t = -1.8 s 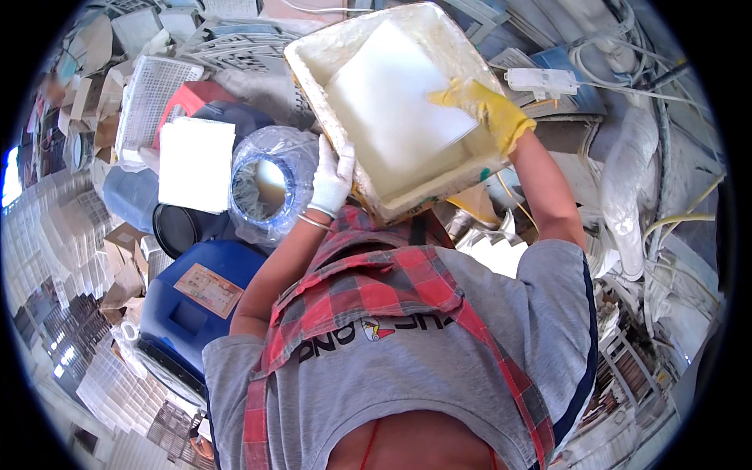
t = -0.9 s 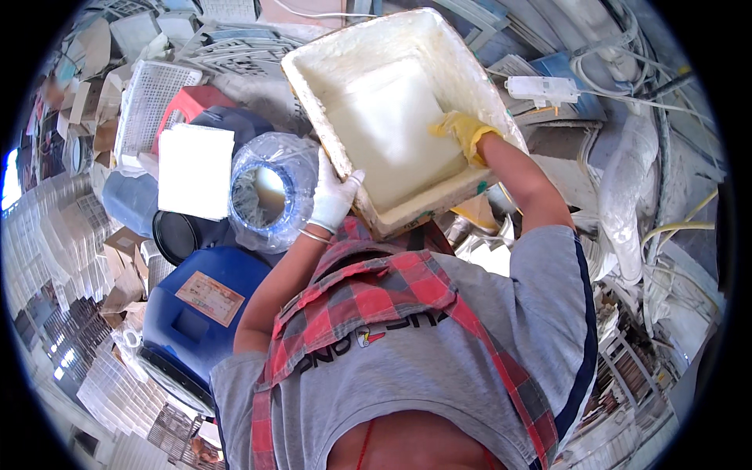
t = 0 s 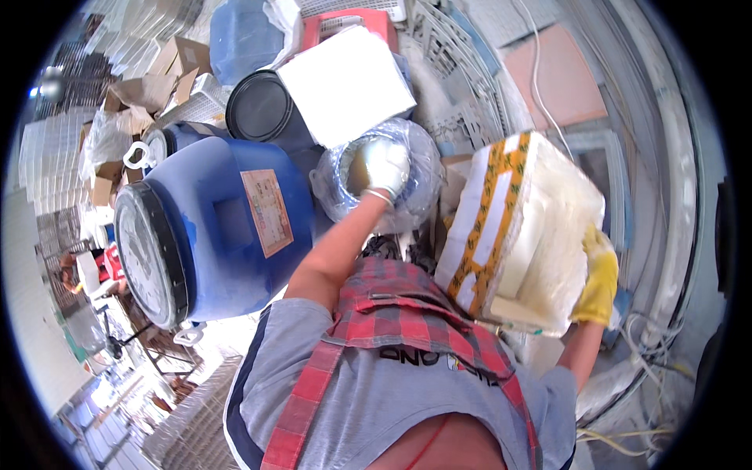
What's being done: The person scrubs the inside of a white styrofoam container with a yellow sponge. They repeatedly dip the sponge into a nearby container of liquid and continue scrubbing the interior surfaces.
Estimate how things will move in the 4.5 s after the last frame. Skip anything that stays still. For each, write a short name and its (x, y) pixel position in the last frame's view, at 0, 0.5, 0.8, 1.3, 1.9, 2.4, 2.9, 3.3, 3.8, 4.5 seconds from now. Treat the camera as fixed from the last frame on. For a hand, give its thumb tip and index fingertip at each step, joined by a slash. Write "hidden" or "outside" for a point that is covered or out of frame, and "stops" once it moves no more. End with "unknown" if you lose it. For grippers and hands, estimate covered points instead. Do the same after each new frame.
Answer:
white styrofoam box with yellow tape: (522, 233) (525, 248) (518, 239) stops
stack of white mesh sheets: (347, 87) (360, 90) (342, 85) (406, 18) (590, 142) (557, 183) (554, 202) (573, 178) (544, 150) (438, 124)
left hand: (407, 147)/(399, 144) (329, 113)/(329, 121) (318, 111)/(319, 106) (324, 33)/(331, 21) (546, 153)/(543, 105) (488, 181)/(488, 163) (496, 183)/(503, 155) (511, 151)/(514, 145) (498, 157)/(486, 144) (411, 125)/(437, 114)
right hand: (592, 227)/(589, 231) (604, 211)/(601, 224) (540, 171)/(545, 152) (512, 76)/(483, 75) (605, 223)/(607, 207) (555, 261)/(556, 246) (549, 261)/(548, 246) (585, 268)/(590, 242) (574, 222)/(584, 204) (476, 182)/(502, 127)

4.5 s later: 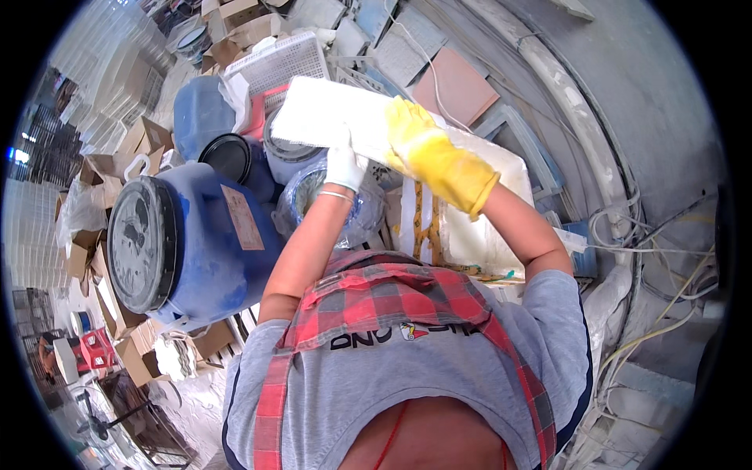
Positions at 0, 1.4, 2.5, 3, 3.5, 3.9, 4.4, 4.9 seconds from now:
stack of white mesh sheets: (358, 122) (328, 186) (322, 210) (329, 225) (324, 226) (324, 226) hidden hidden
left hand: (340, 124)/(357, 117) (320, 217)/(339, 222) (303, 265)/(315, 263) (300, 296)/(313, 298) (289, 324)/(299, 325) (285, 327)/(294, 329) stops
right hand: (393, 148)/(396, 103) (349, 180)/(344, 177) (325, 208)/(329, 204) (319, 204)/(324, 202) (318, 209)/(324, 204) (321, 211)/(326, 207) stops

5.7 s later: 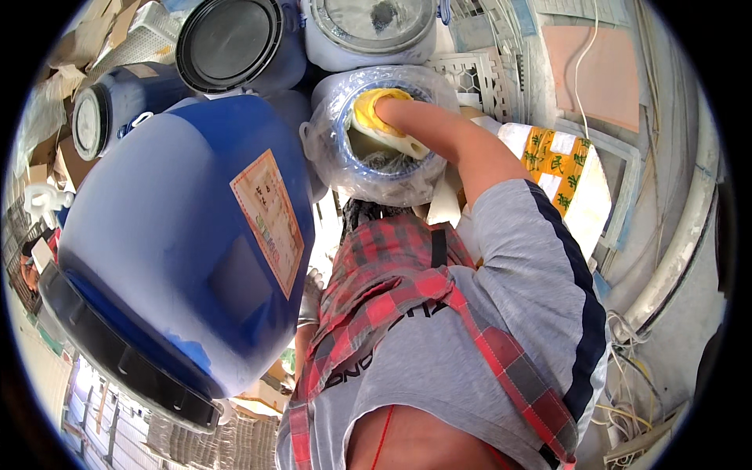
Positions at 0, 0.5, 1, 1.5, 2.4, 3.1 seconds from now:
white styrofoam box with yellow tape: (546, 190) (546, 190) (546, 190) (546, 190) (546, 190) (540, 228)
stack of white mesh sheets: (395, 139) (393, 140) (422, 158) (425, 168) (605, 325) (523, 226)
left hand: (299, 277)/(304, 268) (298, 271)/(308, 263) (294, 253)/(304, 246) (281, 246)/(284, 239) (406, 210)/(410, 206) (522, 244)/(507, 201)
right hand: (371, 122)/(373, 118) (374, 124)/(374, 125) (436, 165)/(437, 156) (438, 184)/(444, 164) (590, 360)/(604, 341) (519, 244)/(522, 237)

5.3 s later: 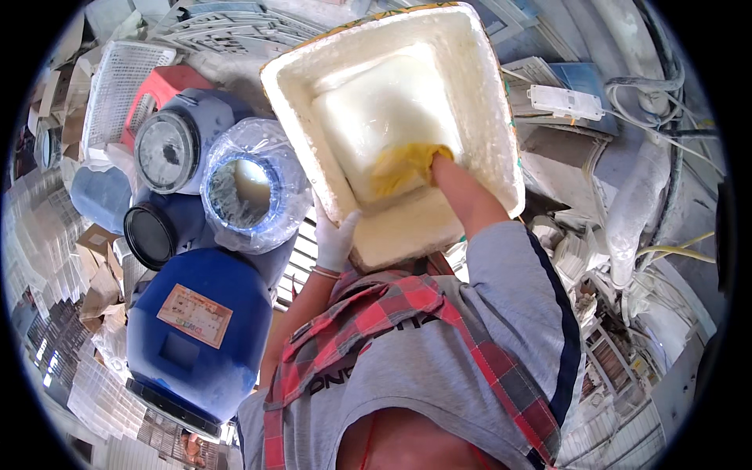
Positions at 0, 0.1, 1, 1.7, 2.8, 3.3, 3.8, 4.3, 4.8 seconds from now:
stack of white mesh sheets: (385, 123) (387, 129) (386, 136) (391, 123) (395, 119) (405, 124) (380, 133) (388, 122) (386, 128)
left hand: (358, 213)/(319, 188) (357, 214)/(318, 189) (351, 217)/(317, 195) (353, 217)/(317, 195) (344, 217)/(312, 196) (346, 219)/(312, 193) (355, 209)/(319, 183) stops
right hand: (385, 151)/(388, 142) (399, 101)/(400, 102) (405, 69)/(395, 70) (339, 140)/(332, 127) (438, 124)/(458, 123) (341, 102)/(344, 89) (414, 160)/(403, 137) (425, 114)/(438, 112) (404, 130)/(415, 121)

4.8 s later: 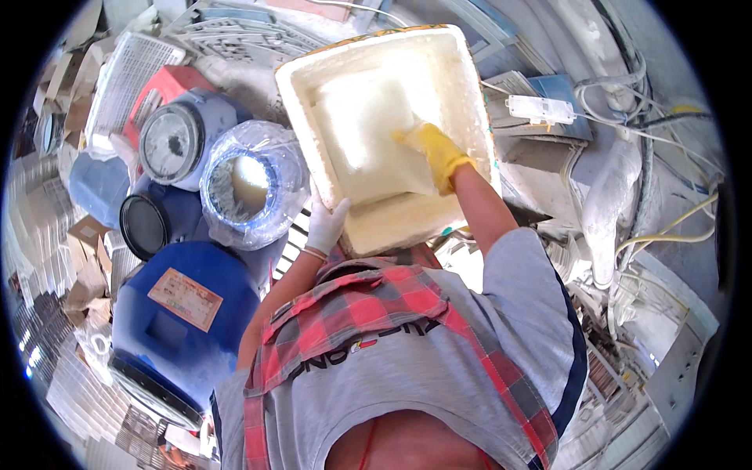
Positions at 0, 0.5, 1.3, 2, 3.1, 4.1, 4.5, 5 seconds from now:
left hand: (348, 202)/(311, 179) (350, 194)/(316, 171) (347, 210)/(313, 188) (344, 217)/(309, 196) (342, 218)/(308, 199) (331, 217)/(306, 203) (336, 212)/(309, 194) (339, 214)/(316, 195)
right hand: (392, 135)/(402, 128) (440, 132)/(444, 130) (348, 160)/(346, 154) (322, 129)/(318, 109) (321, 110)/(318, 100) (420, 121)/(430, 111) (396, 173)/(417, 160) (364, 81)/(375, 72)

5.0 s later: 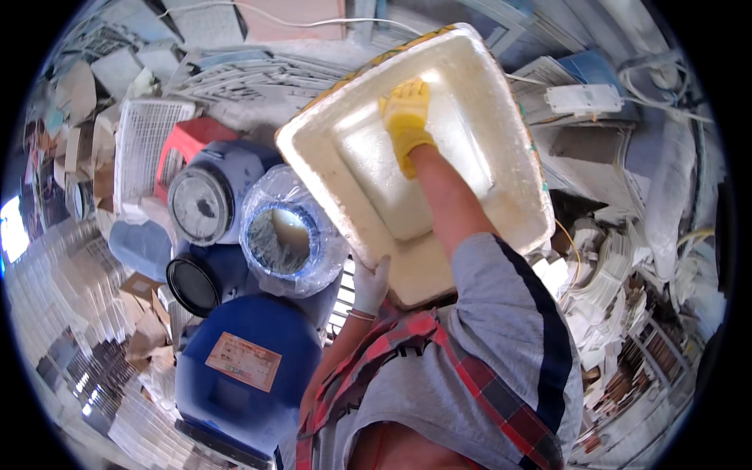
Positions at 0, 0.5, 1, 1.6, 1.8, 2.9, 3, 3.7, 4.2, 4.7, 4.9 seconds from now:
stack of white mesh sheets: (411, 164) (415, 167) (419, 165) (412, 168) (410, 165) (426, 156) (418, 155) (408, 159) (409, 160) stops
left hand: (387, 259)/(359, 240) (388, 257)/(358, 238) (389, 259)/(356, 241) (387, 256)/(356, 238) (385, 255)/(356, 238) (373, 254)/(342, 239) (370, 254)/(340, 240) (373, 252)/(345, 237) stops
right hand: (384, 103)/(392, 90) (384, 159)/(380, 154) (353, 167)/(342, 150) (436, 145)/(461, 122) (443, 144)/(467, 133) (426, 163)/(437, 151) (428, 159)/(440, 148) (446, 153)/(453, 147) stops

